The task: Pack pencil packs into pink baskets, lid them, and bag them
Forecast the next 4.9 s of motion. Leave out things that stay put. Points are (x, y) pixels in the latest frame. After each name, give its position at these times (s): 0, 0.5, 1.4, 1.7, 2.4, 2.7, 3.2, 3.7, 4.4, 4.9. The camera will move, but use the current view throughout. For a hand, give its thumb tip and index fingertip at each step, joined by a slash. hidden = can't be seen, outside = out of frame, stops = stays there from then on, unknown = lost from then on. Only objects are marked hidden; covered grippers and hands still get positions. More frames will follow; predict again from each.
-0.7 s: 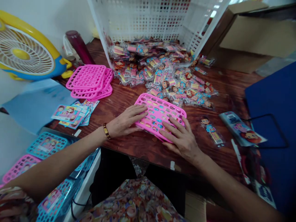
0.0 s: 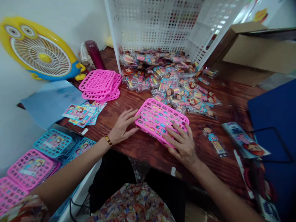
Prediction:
pink lidded basket filled with pencil packs: (162, 121) (161, 123) (160, 135) (160, 136) (162, 137) (162, 136) (166, 137) (166, 137) (156, 134) (157, 124)
left hand: (137, 128)/(141, 117) (171, 119)/(165, 104) (157, 133)/(168, 116) (157, 134)/(168, 119) (159, 133)/(171, 121) (158, 134)/(171, 120) (159, 133)/(172, 121) (159, 134)/(171, 121) (162, 131)/(168, 117) (166, 121)/(163, 107)
right hand: (167, 144)/(162, 138) (168, 143)/(162, 136) (172, 134)/(169, 122) (171, 134)/(169, 125) (176, 138)/(173, 125) (177, 136)/(170, 128) (179, 150)/(175, 141) (178, 147)/(174, 144) (162, 151)/(160, 139) (167, 144)/(172, 124)

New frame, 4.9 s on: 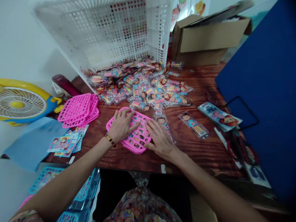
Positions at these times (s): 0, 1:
left hand: (140, 124)/(135, 112) (123, 144)/(127, 124)
right hand: (143, 146)/(144, 126) (143, 149)/(136, 141)

